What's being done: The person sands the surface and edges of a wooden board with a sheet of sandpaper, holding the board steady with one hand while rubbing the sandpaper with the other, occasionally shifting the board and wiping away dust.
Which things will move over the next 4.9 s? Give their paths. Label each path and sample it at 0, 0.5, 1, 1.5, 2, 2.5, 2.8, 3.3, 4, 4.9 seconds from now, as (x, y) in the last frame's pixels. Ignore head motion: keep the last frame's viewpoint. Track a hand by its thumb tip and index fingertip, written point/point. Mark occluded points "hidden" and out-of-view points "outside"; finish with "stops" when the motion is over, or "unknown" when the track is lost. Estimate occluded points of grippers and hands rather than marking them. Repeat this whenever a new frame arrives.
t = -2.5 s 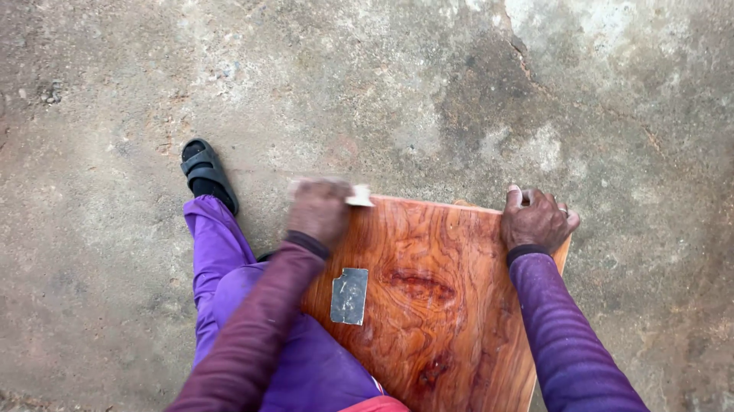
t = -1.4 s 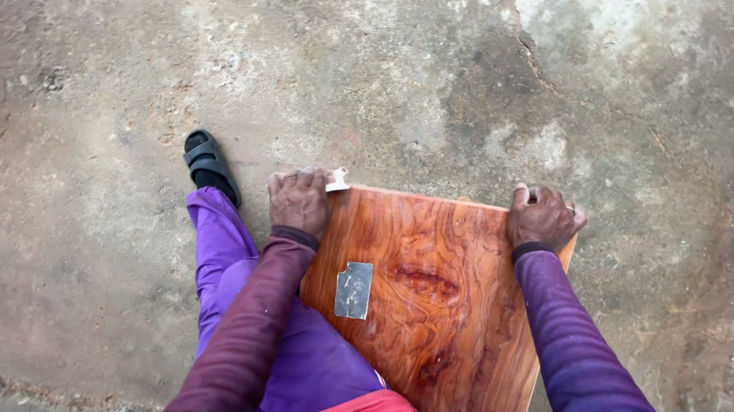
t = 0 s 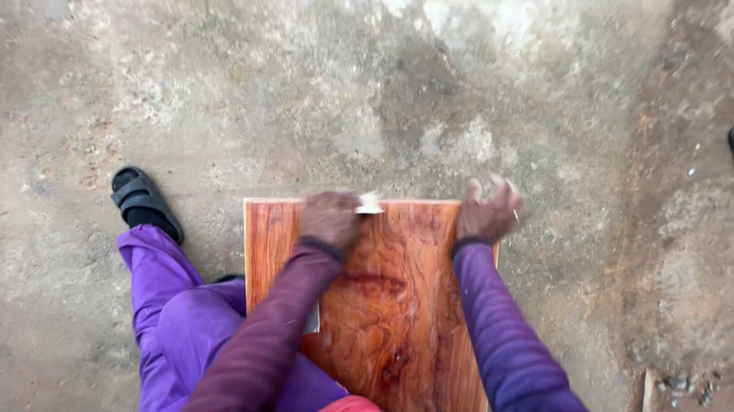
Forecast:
folded reddish-brown sandpaper with white edge: (354, 204) (408, 206) (411, 206) (435, 203) (450, 205) (418, 206) (327, 206) (379, 208) (319, 202) (290, 204)
left hand: (370, 215)/(354, 203) (397, 213)/(405, 190) (394, 219)/(407, 194) (429, 212)/(432, 188) (444, 213)/(443, 196) (416, 209)/(412, 203) (331, 211)/(329, 195) (367, 217)/(379, 198) (326, 202)/(314, 208) (292, 210)/(287, 202)
right hand: (478, 186)/(493, 181) (499, 188)/(503, 200) (503, 189)/(499, 204) (501, 188)/(504, 200) (505, 188)/(509, 201) (505, 190)/(508, 204) (507, 191)/(515, 199) (506, 192)/(507, 204) stops

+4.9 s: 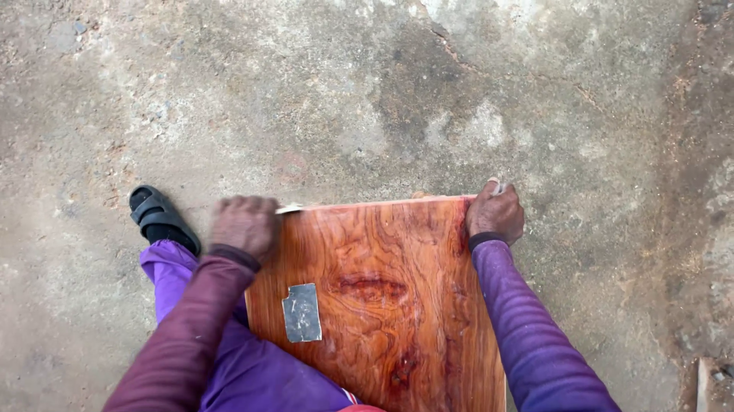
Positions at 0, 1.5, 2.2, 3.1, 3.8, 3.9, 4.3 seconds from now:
folded reddish-brown sandpaper with white edge: (275, 208) (341, 210) (270, 208) (410, 201) (134, 232) (78, 331) outside
left hand: (277, 214)/(273, 206) (333, 209)/(334, 206) (267, 204)/(267, 206) (404, 198)/(397, 204) (101, 239)/(105, 229) (75, 340)/(63, 323) outside/(147, 407)
right hand: (493, 182)/(500, 194) (492, 184)/(498, 196) (496, 183)/(500, 197) (499, 178)/(504, 189) (434, 195)/(451, 199) (348, 215)/(360, 205) (236, 225)/(247, 214)

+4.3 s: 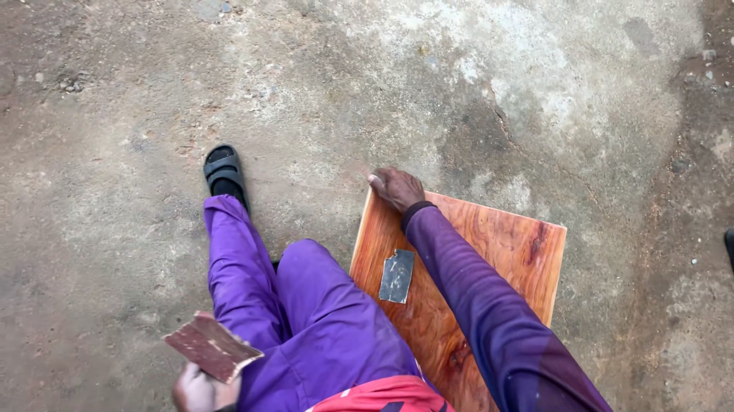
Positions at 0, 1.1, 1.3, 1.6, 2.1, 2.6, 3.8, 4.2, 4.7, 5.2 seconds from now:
folded reddish-brown sandpaper with white edge: (213, 347) (423, 187) (463, 198) (523, 217) (464, 190) (490, 205) (482, 202) (566, 231) (576, 233) (570, 235)
left hand: (191, 348)/(207, 322) (424, 181)/(412, 184) (463, 200)/(448, 201) (521, 215)/(504, 220) (467, 190)/(449, 197) (489, 204)/(471, 209) (477, 214)/(483, 194) (556, 236)/(562, 225) (566, 234)/(569, 229) (559, 236)/(566, 229)
right hand: (371, 178)/(374, 176) (576, 233)/(566, 249) (578, 231)/(570, 246) (575, 223)/(567, 233) (577, 223)/(572, 233) (584, 228)/(573, 238) (574, 247)/(584, 241) (593, 243)/(592, 243) (593, 245)/(595, 242) (577, 240)/(595, 244)

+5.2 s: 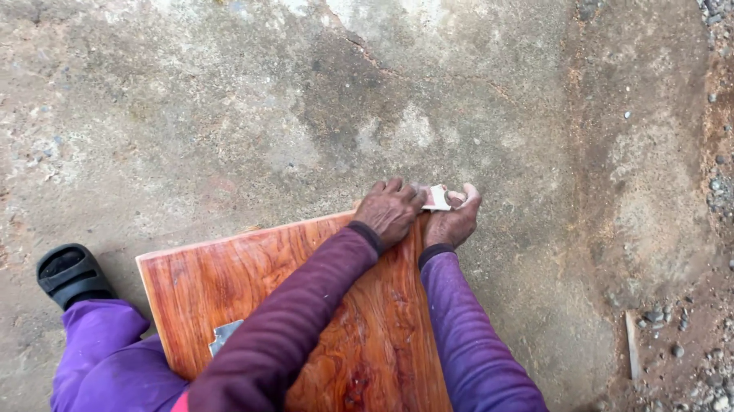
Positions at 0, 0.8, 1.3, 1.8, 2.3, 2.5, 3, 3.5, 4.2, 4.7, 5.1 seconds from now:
folded reddish-brown sandpaper with white edge: (424, 198) (262, 237) (276, 230) (211, 248) (301, 231) (165, 255) (162, 253) (28, 300) (126, 294) (236, 291) (222, 291)
left hand: (410, 207)/(420, 190) (240, 258)/(262, 227) (271, 245)/(271, 224) (216, 261)/(209, 241) (304, 247)/(298, 220) (182, 262)/(167, 250) (181, 272)/(166, 245) (10, 320)/(22, 323) (114, 295)/(129, 293) (234, 299)/(241, 286) (219, 294)/(220, 289)
right hand: (442, 193)/(464, 187) (451, 183)/(450, 182) (427, 184)/(429, 180) (417, 183)/(427, 196) (425, 185)/(432, 197) (427, 186)/(433, 200) (425, 183)/(437, 197) (420, 189)/(434, 204) (218, 260)/(236, 271) (262, 268)/(279, 254) (274, 259)/(286, 244)

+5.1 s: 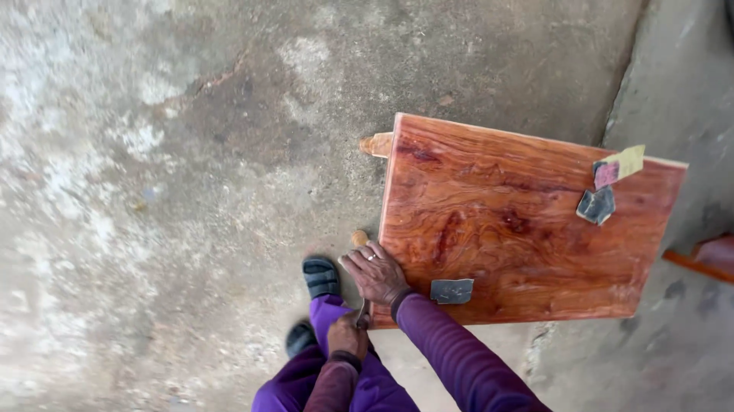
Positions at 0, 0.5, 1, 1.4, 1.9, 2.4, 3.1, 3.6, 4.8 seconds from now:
folded reddish-brown sandpaper with white edge: (364, 314) (321, 150) (432, 128) (441, 103) (404, 267) (434, 269) (463, 236) (451, 286) (459, 264)
left hand: (364, 318)/(361, 313) (320, 154)/(329, 145) (423, 137)/(441, 109) (431, 119)/(455, 76) (408, 256)/(432, 247) (453, 254)/(477, 251) (473, 236)/(494, 227) (474, 269)/(495, 264) (472, 258)/(499, 246)
right hand: (350, 274)/(341, 258) (338, 218)/(337, 209) (385, 193)/(381, 194) (459, 261)/(465, 267) (466, 289)/(462, 285) (502, 304)/(485, 291) (509, 313)/(506, 302) (524, 319)/(522, 301) (530, 323)/(530, 303)

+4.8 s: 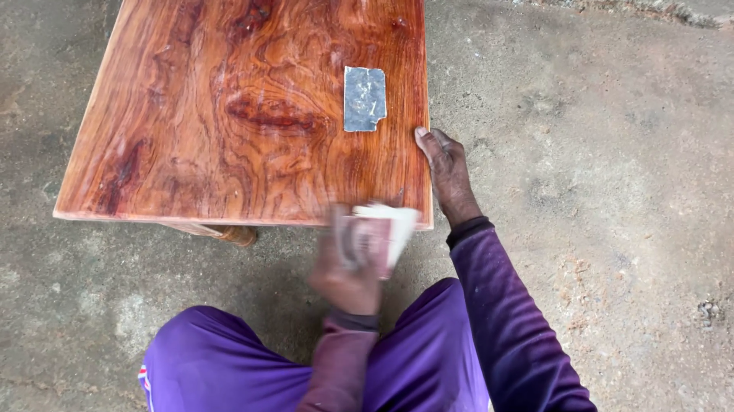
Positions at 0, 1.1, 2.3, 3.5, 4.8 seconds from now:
folded reddish-brown sandpaper with white edge: (380, 238) (349, 226) (392, 243) (405, 243) (373, 233)
left hand: (366, 226)/(332, 204) (341, 219)/(314, 194) (378, 243)/(373, 218) (395, 241)/(379, 220) (378, 228)/(354, 212)
right hand: (421, 130)/(413, 138) (434, 126)/(422, 134) (417, 138)/(418, 163) (408, 143)/(407, 165) (407, 146)/(406, 150)

